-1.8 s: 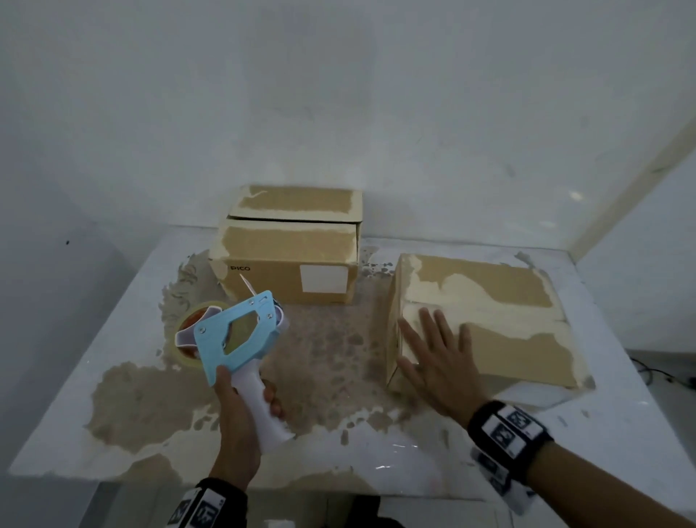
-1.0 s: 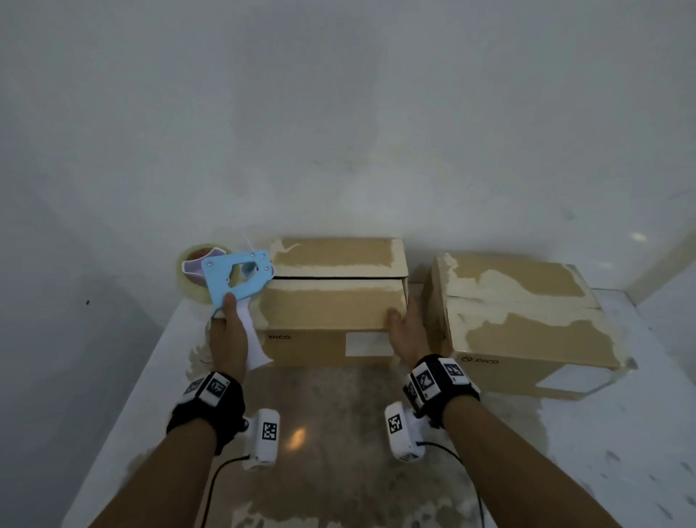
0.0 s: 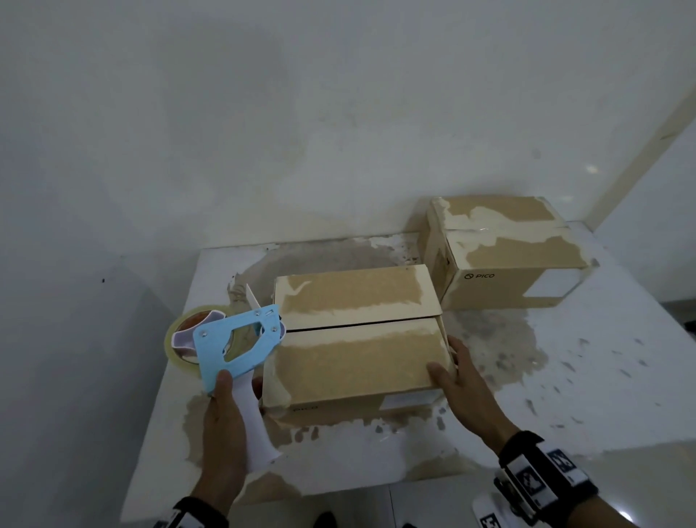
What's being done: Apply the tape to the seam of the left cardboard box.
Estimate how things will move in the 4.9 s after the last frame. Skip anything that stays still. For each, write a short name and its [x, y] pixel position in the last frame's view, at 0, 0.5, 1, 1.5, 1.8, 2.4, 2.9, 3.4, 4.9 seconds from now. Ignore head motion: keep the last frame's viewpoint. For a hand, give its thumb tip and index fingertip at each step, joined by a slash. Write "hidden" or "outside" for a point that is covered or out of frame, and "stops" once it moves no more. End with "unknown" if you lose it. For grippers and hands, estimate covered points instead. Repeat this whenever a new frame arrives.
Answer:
blue and white tape dispenser: [228, 351] [296, 300] [403, 253] [399, 267] [382, 275] [372, 273] [362, 277] [322, 293] [313, 300]
left hand: [218, 374]/[241, 379] [312, 352]/[288, 336] [284, 278]/[334, 291] [318, 265]/[340, 276] [323, 291]/[333, 286] [304, 282]/[314, 273] [283, 302]/[284, 305] [260, 315]/[260, 324] [259, 315]/[263, 319]
right hand: [433, 364]/[442, 338] [351, 357]/[338, 340] [392, 292]/[378, 290] [401, 305]/[402, 318] [392, 308]/[399, 319] [392, 303]/[403, 315] [392, 298]/[395, 306] [354, 302]/[351, 307] [348, 308]/[341, 306]

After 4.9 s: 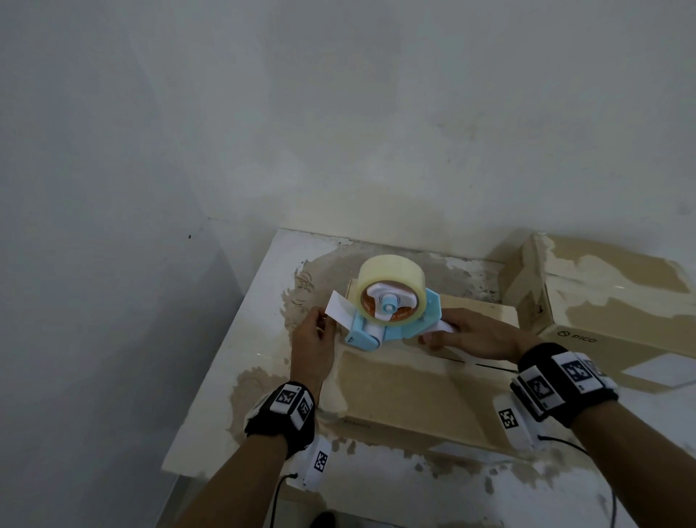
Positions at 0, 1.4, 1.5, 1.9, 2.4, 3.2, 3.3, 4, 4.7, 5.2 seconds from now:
blue and white tape dispenser: [389, 316] [381, 309] [381, 316] [381, 319] [384, 320] [469, 338] [466, 339] [579, 366] [603, 378] [627, 398]
left hand: [331, 315]/[332, 319] [336, 349]/[338, 329] [333, 347]/[334, 328] [335, 329]/[343, 330] [338, 329]/[343, 330] [423, 379]/[412, 337] [436, 384]/[419, 343] [444, 388]/[425, 340] [505, 384]/[494, 354] [516, 390]/[507, 354]
right hand: [427, 336]/[417, 331] [424, 334]/[417, 329] [424, 340]/[412, 322] [426, 343]/[413, 327] [427, 346]/[417, 334] [509, 361]/[496, 345] [506, 362]/[493, 343] [612, 396]/[607, 385] [630, 411]/[634, 408] [624, 423]/[629, 410]

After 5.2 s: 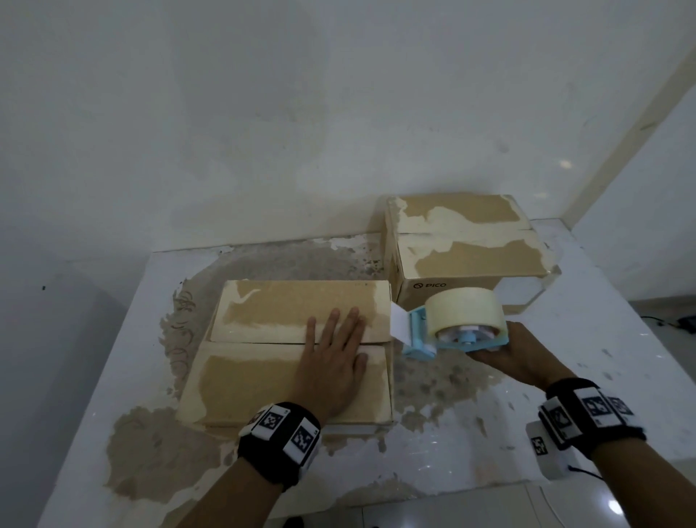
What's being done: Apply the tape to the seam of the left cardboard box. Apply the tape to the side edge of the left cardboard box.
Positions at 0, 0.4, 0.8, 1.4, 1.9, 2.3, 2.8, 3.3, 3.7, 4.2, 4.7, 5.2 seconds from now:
blue and white tape dispenser: [462, 330] [457, 339] [449, 337] [454, 350] [473, 357] [498, 357] [461, 332] [435, 331] [443, 353] [446, 343] [442, 339] [447, 363]
cardboard box with dark seam: [294, 357] [294, 357] [294, 357] [294, 357] [294, 357] [294, 357] [307, 355] [299, 388] [289, 408] [285, 411] stops
left hand: [365, 353]/[360, 321] [380, 366]/[370, 327] [398, 369]/[369, 321] [400, 376]/[368, 322] [400, 375]/[397, 338] [421, 373]/[418, 344] [236, 340]/[214, 319] [203, 396]/[208, 385] [196, 414]/[196, 389] [358, 297]/[375, 335] [382, 301]/[385, 314] [389, 309]/[381, 316]
right hand: [462, 353]/[465, 341] [464, 365]/[464, 350] [455, 358]/[457, 345] [482, 359]/[490, 356] [477, 385]/[489, 388] [492, 385]/[510, 399] [424, 363]/[428, 358] [404, 363]/[397, 354] [412, 389]/[402, 383] [416, 371]/[414, 403] [418, 377]/[418, 417] [410, 402]/[405, 418]

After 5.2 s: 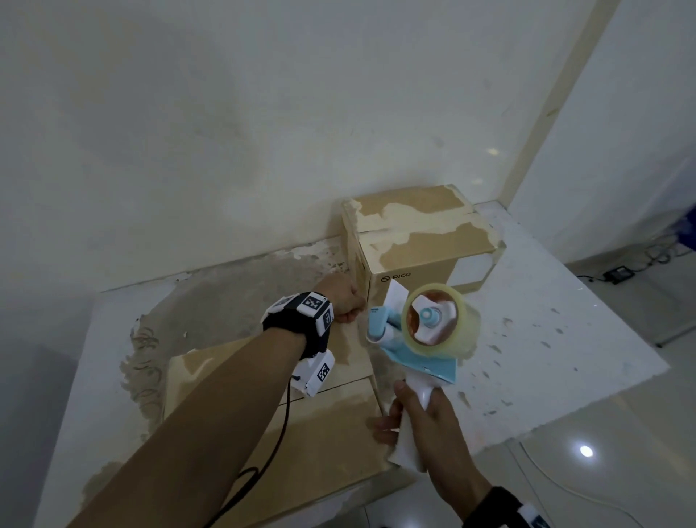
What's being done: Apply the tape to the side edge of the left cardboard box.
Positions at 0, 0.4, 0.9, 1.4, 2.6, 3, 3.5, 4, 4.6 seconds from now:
blue and white tape dispenser: [424, 344] [415, 343] [412, 344] [412, 344] [411, 343] [417, 358] [413, 357] [431, 394] outside
left hand: [362, 305]/[357, 313] [354, 297]/[347, 307] [357, 307]/[358, 313] [352, 313]/[350, 321] [354, 312]/[361, 316] [351, 313]/[364, 322] [356, 318]/[358, 329] stops
right hand: [397, 387]/[395, 404] [388, 380]/[386, 402] [389, 381]/[385, 402] [388, 382]/[387, 404] [387, 382]/[392, 401] [397, 401]/[399, 419] [394, 400]/[396, 423] [412, 442]/[420, 473] outside

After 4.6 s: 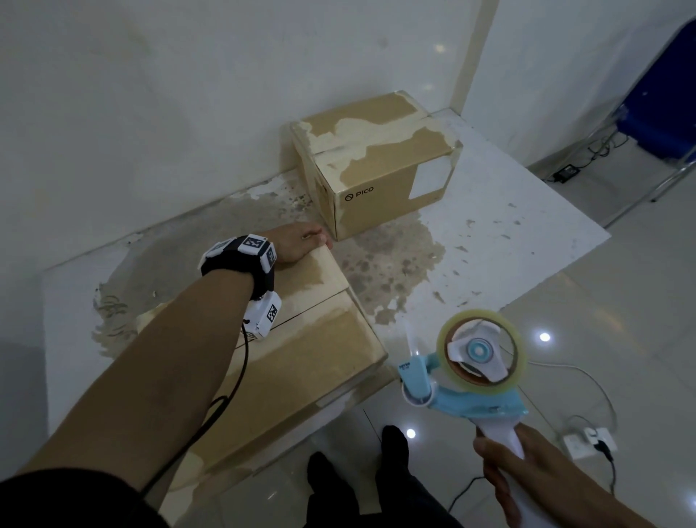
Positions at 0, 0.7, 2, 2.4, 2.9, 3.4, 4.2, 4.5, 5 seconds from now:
blue and white tape dispenser: [474, 385] [445, 397] [443, 383] [438, 377] [453, 386] [453, 382] [482, 407] [502, 422] [489, 373]
cardboard box with dark seam: [261, 364] [261, 364] [261, 364] [261, 364] [261, 364] [261, 364] [281, 377] [285, 380] [245, 342]
left hand: [325, 237]/[330, 248] [322, 238]/[327, 249] [319, 236]/[323, 248] [320, 236]/[324, 248] [319, 236]/[323, 248] [317, 235]/[323, 248] [316, 233]/[323, 244] [327, 248]/[324, 247] [423, 345]/[416, 335]
right hand: [474, 437]/[498, 479] [457, 449]/[465, 449] [445, 437]/[477, 477] [452, 430]/[467, 439] [458, 440]/[479, 459] [454, 431]/[486, 475] [479, 446]/[499, 473] [502, 488]/[506, 480] [493, 415]/[524, 456]

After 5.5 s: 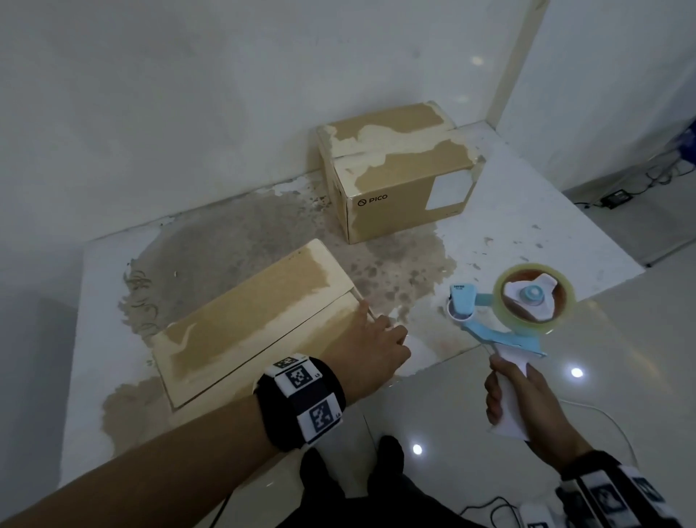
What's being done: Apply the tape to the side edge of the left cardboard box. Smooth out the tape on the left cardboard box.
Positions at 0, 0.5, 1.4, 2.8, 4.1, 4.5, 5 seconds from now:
blue and white tape dispenser: [513, 324] [461, 266] [396, 241] [17, 356] outside outside outside
left hand: [381, 360]/[387, 356] [346, 368]/[351, 348] [351, 351]/[356, 326] [4, 407]/[70, 366] outside outside [13, 367]/[45, 370]
right hand: [491, 360]/[498, 382] [443, 305]/[452, 324] [383, 282]/[387, 308] [121, 287]/[122, 293] [53, 287]/[67, 296] [41, 290]/[39, 307] [93, 268]/[99, 272]

